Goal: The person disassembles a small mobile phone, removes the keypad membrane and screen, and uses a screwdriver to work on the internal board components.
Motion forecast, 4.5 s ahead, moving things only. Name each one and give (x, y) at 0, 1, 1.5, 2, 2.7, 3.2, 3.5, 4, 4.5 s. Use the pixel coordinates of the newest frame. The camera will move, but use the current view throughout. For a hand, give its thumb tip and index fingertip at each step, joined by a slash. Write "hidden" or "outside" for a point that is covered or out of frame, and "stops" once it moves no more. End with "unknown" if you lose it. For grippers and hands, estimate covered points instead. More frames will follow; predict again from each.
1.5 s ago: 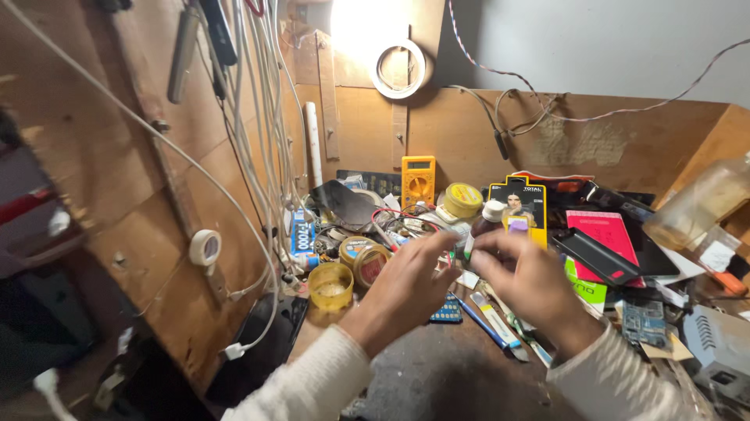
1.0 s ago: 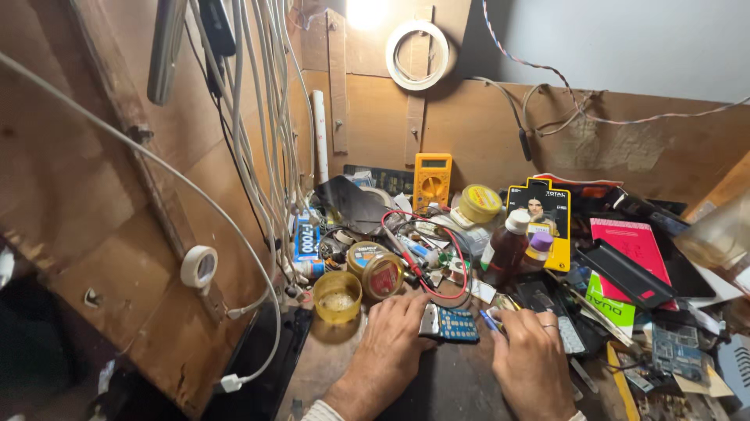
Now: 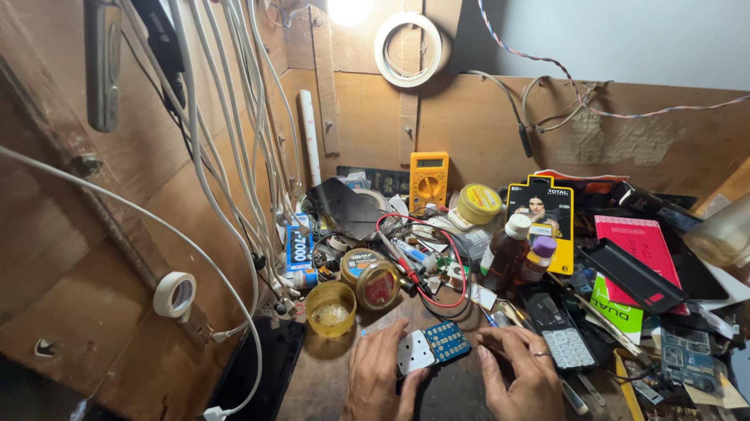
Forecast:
blue phone circuit board with screen: (434, 345) (433, 359) (437, 374) (441, 331) (433, 334) (434, 333) (427, 326) (425, 323) (432, 325)
white keypad membrane: (414, 352) (415, 364) (416, 370) (423, 306) (428, 305) (428, 305) (449, 286) (445, 337) (444, 344)
left hand: (418, 370)/(401, 319) (425, 378)/(398, 324) (414, 389)/(406, 327) (421, 327)/(421, 299) (419, 317)/(420, 290) (431, 333)/(423, 293) (426, 341)/(427, 301) (420, 346)/(423, 296) (433, 352)/(428, 297)
right hand: (483, 350)/(485, 332) (482, 360)/(485, 346) (446, 400)/(438, 346) (433, 359)/(454, 313) (427, 307)/(441, 300) (436, 297)/(449, 300) (456, 284)/(462, 280) (459, 334)/(458, 333) (455, 338)/(457, 337)

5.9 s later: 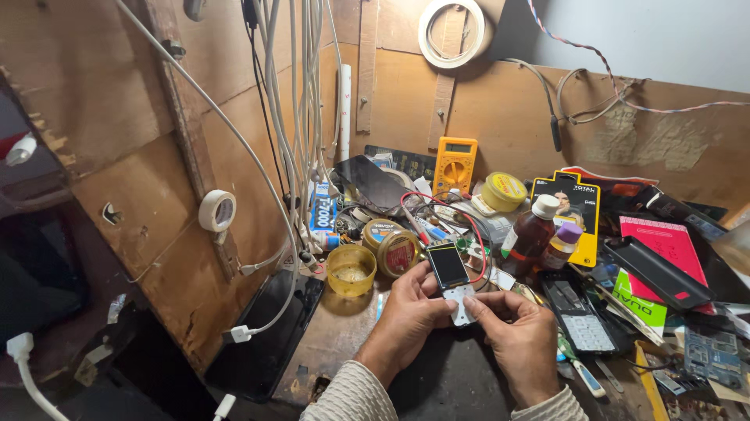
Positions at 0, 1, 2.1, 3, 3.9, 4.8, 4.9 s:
blue phone circuit board with screen: (454, 284) (456, 280) (471, 276) (477, 280) (472, 282) (451, 289) (453, 289)
white keypad membrane: (462, 305) (463, 302) (473, 299) (479, 306) (476, 308) (456, 317) (458, 316)
left hand: (455, 303)/(456, 262) (456, 302)/(456, 260) (470, 303)/(480, 298) (472, 296)/(477, 297) (472, 298)/(470, 305) (448, 279)/(451, 263) (449, 280)/(452, 264)
right hand: (470, 303)/(470, 301) (472, 300)/(476, 296) (484, 297)/(481, 295) (492, 293)/(485, 292) (489, 294)/(482, 297) (471, 297)/(472, 302) (485, 288)/(488, 289)

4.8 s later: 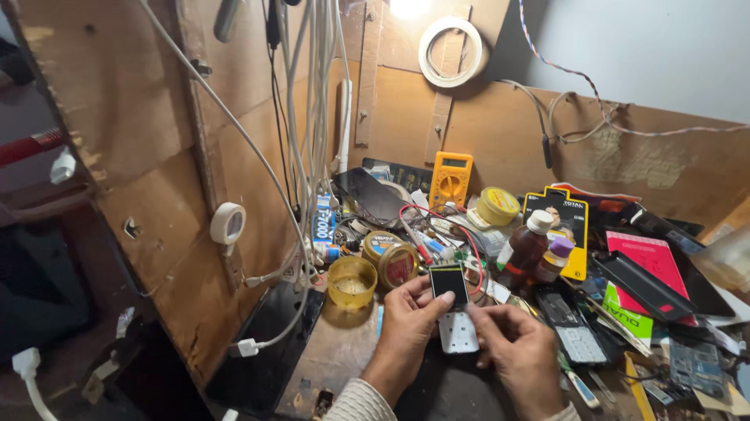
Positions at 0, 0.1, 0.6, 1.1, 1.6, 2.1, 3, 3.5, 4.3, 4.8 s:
white keypad membrane: (458, 332) (459, 331) (449, 343) (447, 344) (445, 341) (450, 333) (459, 330) (459, 328) (462, 320) (463, 322)
black phone front cover with keypad: (570, 327) (570, 327) (570, 327) (570, 327) (570, 327) (570, 327) (567, 317) (570, 317) (500, 337) (500, 337)
left hand: (450, 294)/(452, 278) (451, 295)/(453, 279) (461, 298)/(463, 285) (460, 297)/(463, 286) (457, 294)/(463, 286) (426, 272)/(455, 287) (445, 278)/(455, 282) (423, 263)/(451, 275) stops
right hand: (472, 312)/(472, 317) (486, 303)/(488, 305) (466, 287)/(476, 280) (480, 282)/(485, 280) (509, 262)/(510, 265) (486, 298)/(484, 287) (545, 315)/(574, 305) (552, 332)/(599, 316) (576, 335)/(601, 322) (576, 351)/(615, 334)

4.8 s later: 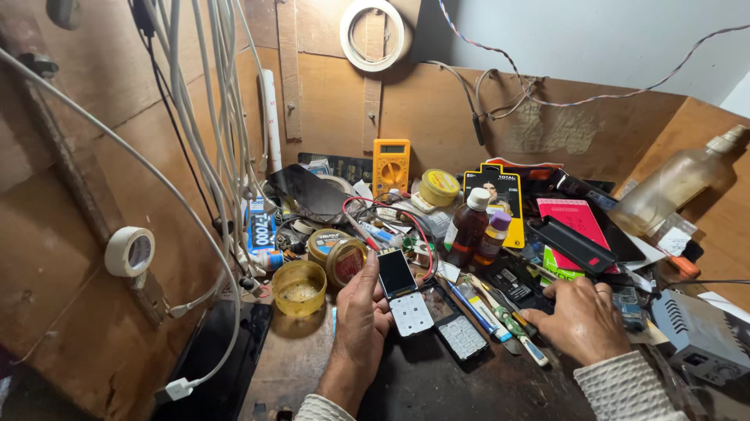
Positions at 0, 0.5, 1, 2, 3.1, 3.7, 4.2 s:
blue phone circuit board with screen: (403, 291) (401, 292) (397, 290) (394, 289) (424, 287) stops
white keypad membrane: (411, 313) (408, 315) (406, 312) (405, 311) (432, 313) stops
black phone rear housing: hidden (543, 305) (552, 295) (486, 347) hidden hidden hidden
left hand: (368, 257)/(397, 261) (367, 257)/(395, 261) (375, 266)/(389, 263) (378, 282)/(390, 260) (425, 313)/(431, 288) stops
right hand: (521, 318)/(553, 295) (526, 312)/(558, 284) (534, 304)/(540, 291) (482, 323)/(498, 305) (452, 315)/(450, 317) (455, 320)/(456, 321) (439, 296)/(457, 286)

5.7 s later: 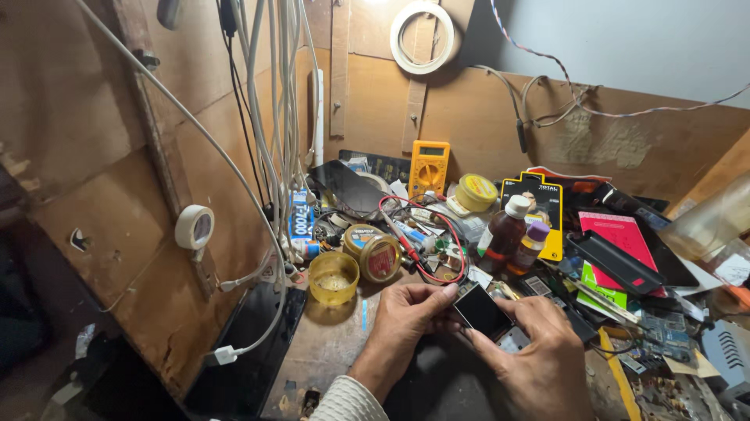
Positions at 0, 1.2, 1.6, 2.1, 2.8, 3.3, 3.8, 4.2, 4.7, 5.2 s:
blue phone circuit board with screen: (492, 324) (572, 327) (580, 329) (578, 325) (482, 298) (458, 293) (457, 301) (451, 302) (456, 309) (465, 312)
white keypad membrane: (512, 341) hidden hidden hidden hidden hidden (468, 324) (464, 326) (466, 335) (471, 337)
black phone rear housing: hidden (510, 333) (515, 345) (433, 207) (462, 316) (444, 302) (456, 311) (453, 313) (457, 317) (465, 320)
left hand: (449, 288)/(454, 305) (475, 341)/(514, 301) (499, 348)/(523, 332) (420, 194)/(430, 193) (421, 269)/(445, 257) (414, 267)/(439, 254) (429, 271)/(443, 258) (451, 289)/(444, 265) (451, 284)/(450, 270) (444, 276)/(447, 271)
right hand: (475, 336)/(497, 302) (551, 331)/(581, 315) (560, 333)/(590, 324) (562, 327)/(578, 315) (462, 300)/(490, 288) (437, 298)/(469, 284) (472, 285)/(490, 278) (492, 319)/(488, 323) (477, 334)/(480, 335) (481, 338)/(481, 334)

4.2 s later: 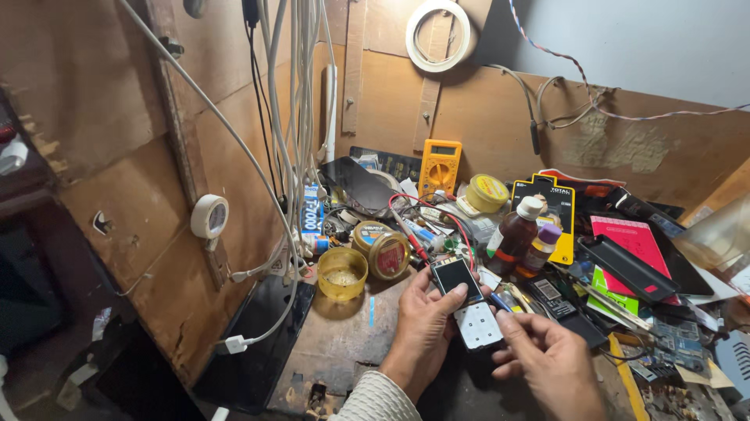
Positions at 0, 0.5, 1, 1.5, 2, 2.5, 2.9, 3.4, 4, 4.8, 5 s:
blue phone circuit board with screen: (465, 301) (469, 307) (478, 311) (453, 332) (464, 330) (458, 332) (459, 332) (469, 342) stops
white keypad membrane: (477, 325) (478, 334) (482, 337) (466, 349) (477, 346) (472, 351) (473, 351) (477, 358) stops
black phone front cover with keypad: (491, 317) (491, 317) (491, 317) (491, 317) (491, 317) (491, 317) (489, 314) (515, 324) (493, 318) (493, 326) (493, 317)
black phone rear housing: (465, 311) (468, 315) (476, 319) (448, 336) (459, 336) (455, 340) stops
left hand: (464, 287)/(457, 262) (464, 282)/(463, 267) (457, 274)/(460, 269) (431, 308)/(421, 275) (442, 341)/(427, 287) (437, 335)/(423, 282) (436, 328)/(423, 289) (434, 324)/(428, 294) (484, 309)/(473, 297) (464, 306)/(464, 288) (412, 301)/(402, 269)
right hand: (504, 319)/(498, 323) (487, 334)/(490, 335) (492, 338)/(491, 334) (473, 338)/(475, 345) (467, 336)/(488, 338) (497, 336)/(512, 329) (499, 344)/(508, 335) (535, 347)/(545, 342) (519, 357)/(526, 350) (541, 336)/(493, 330) (529, 340)/(505, 332)

